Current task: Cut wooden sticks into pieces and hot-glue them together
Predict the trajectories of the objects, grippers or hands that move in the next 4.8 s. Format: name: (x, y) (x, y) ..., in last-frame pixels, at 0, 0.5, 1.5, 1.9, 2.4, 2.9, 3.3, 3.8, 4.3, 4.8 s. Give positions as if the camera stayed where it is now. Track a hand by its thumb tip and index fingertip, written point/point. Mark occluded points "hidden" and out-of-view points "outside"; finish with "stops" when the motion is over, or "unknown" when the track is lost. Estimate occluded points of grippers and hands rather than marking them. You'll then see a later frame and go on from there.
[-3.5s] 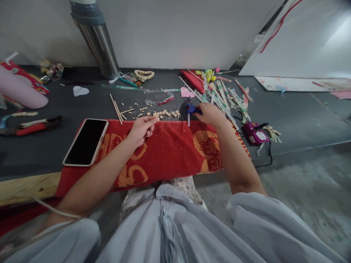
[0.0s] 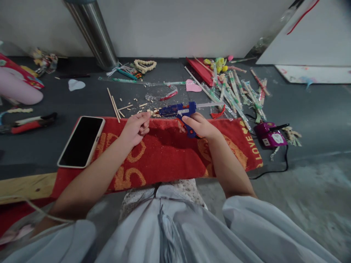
blue hot glue gun: (183, 112) (183, 112) (203, 101) (195, 111) (192, 110) (195, 113) stops
small glued cluster of wooden pieces: (150, 112) (150, 112) (148, 111) (146, 109) (144, 108) (140, 106) (140, 107) (140, 108) (150, 110) (156, 113)
left hand: (151, 115)/(147, 119) (153, 115)/(146, 119) (149, 112)/(144, 116) (146, 109)/(144, 113) (144, 109)/(146, 109) (138, 107)/(139, 108) (139, 109)/(139, 110) (140, 110)/(139, 111) (150, 111)/(148, 114) (158, 114)/(154, 114)
right hand: (180, 117)/(183, 130) (180, 117)/(183, 130) (198, 109)/(202, 111) (197, 118)/(200, 111) (190, 112)/(189, 109) (166, 102)/(163, 104) (155, 97)/(153, 97) (153, 99)/(152, 98) (161, 112)/(157, 110) (166, 117)/(162, 113)

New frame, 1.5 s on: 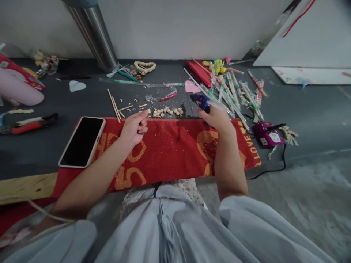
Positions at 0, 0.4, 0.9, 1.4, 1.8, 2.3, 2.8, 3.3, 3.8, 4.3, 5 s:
blue hot glue gun: (202, 102) (195, 112) (192, 110) (194, 113) stops
small glued cluster of wooden pieces: (149, 111) (147, 109) (145, 108) (140, 107) (141, 108) (140, 109) (150, 111) (156, 113) stops
left hand: (150, 112)/(145, 117) (146, 109)/(145, 113) (145, 109)/(147, 109) (139, 108)/(139, 109) (140, 109)/(140, 110) (141, 110)/(140, 112) (150, 111)/(149, 114) (158, 114)/(155, 114) (159, 114)/(156, 117) stops
right hand: (198, 109)/(201, 111) (197, 118)/(199, 111) (190, 112)/(188, 110) (166, 103)/(163, 104) (155, 98)/(153, 98) (153, 100)/(152, 99) (162, 112)/(158, 111) (166, 117)/(162, 113) (165, 117)/(163, 116) stops

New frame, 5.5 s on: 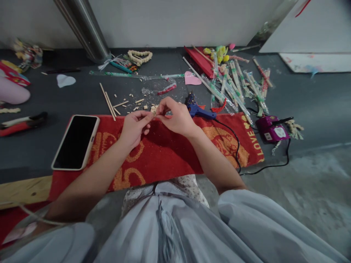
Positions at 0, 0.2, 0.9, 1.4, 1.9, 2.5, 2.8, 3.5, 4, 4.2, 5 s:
left hand: (158, 114)/(152, 117) (155, 112)/(150, 111) (152, 115)/(150, 111) (153, 116)/(151, 113) (152, 115)/(150, 112) (154, 112)/(150, 114) (153, 112)/(150, 110) (153, 116)/(151, 111) (152, 116)/(153, 113) stops

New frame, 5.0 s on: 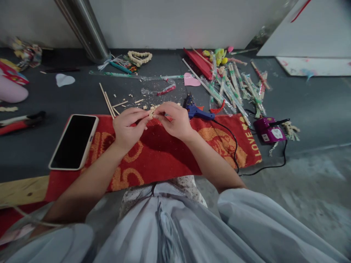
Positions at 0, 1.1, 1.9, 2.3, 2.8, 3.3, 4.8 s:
left hand: (150, 116)/(152, 115) (153, 109)/(150, 115) (154, 111)/(151, 116) (155, 114)/(153, 118) (155, 115)/(154, 116) (151, 114)/(153, 117) (151, 115)/(150, 111)
right hand: (156, 114)/(154, 118) (156, 111)/(151, 109) (155, 111)/(153, 111) (159, 112)/(155, 115) (161, 107)/(159, 111) (158, 112)/(156, 116) (155, 111)/(156, 113)

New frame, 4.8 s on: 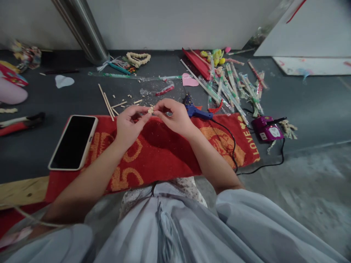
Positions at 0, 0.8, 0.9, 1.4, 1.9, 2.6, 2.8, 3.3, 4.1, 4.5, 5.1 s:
blue hot glue gun: (191, 110) (191, 110) (191, 110) (190, 110) (189, 110) (181, 92) (181, 96) (176, 104) (176, 107) stops
small glued cluster of wooden pieces: (151, 110) (151, 112) (151, 112) (152, 113) (153, 115) (140, 104) stops
left hand: (150, 115)/(148, 111) (150, 116)/(151, 113) (150, 115)/(151, 113) (151, 117)/(152, 115) (153, 117)/(154, 115) (142, 105)/(141, 104) stops
right hand: (153, 111)/(154, 113) (154, 113)/(155, 117) (154, 113)/(155, 117) (179, 109)/(179, 106) (193, 114)/(196, 108) (180, 101)/(176, 107) (179, 106)/(177, 114) (173, 114)/(173, 124) (173, 118)/(175, 127) stops

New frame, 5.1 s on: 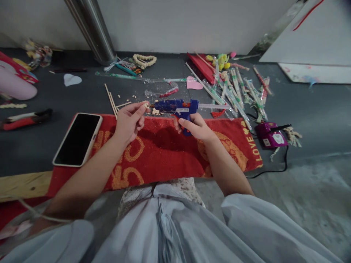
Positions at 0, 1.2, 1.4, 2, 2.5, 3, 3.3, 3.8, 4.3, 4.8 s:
blue hot glue gun: (182, 109) (194, 104) (193, 109) stops
small glued cluster of wooden pieces: (147, 104) (145, 103) (152, 111) (159, 121) (159, 123) (158, 120) (155, 111) stops
left hand: (148, 105)/(148, 104) (146, 105)/(147, 105) (154, 112)/(153, 112) (160, 122)/(161, 123) (160, 123)/(161, 126) (158, 120)/(159, 123) (153, 112)/(155, 111) (156, 111)/(154, 111) (154, 111)/(154, 110) (155, 115)/(155, 111)
right hand: (178, 120)/(178, 129) (194, 112)/(195, 105) (200, 115)/(199, 105) (163, 101)/(162, 101) (149, 98)/(149, 98) (157, 101)/(154, 101) (165, 113)/(158, 109) (163, 113)/(158, 109) (157, 112)/(160, 107) (154, 114)/(161, 108)

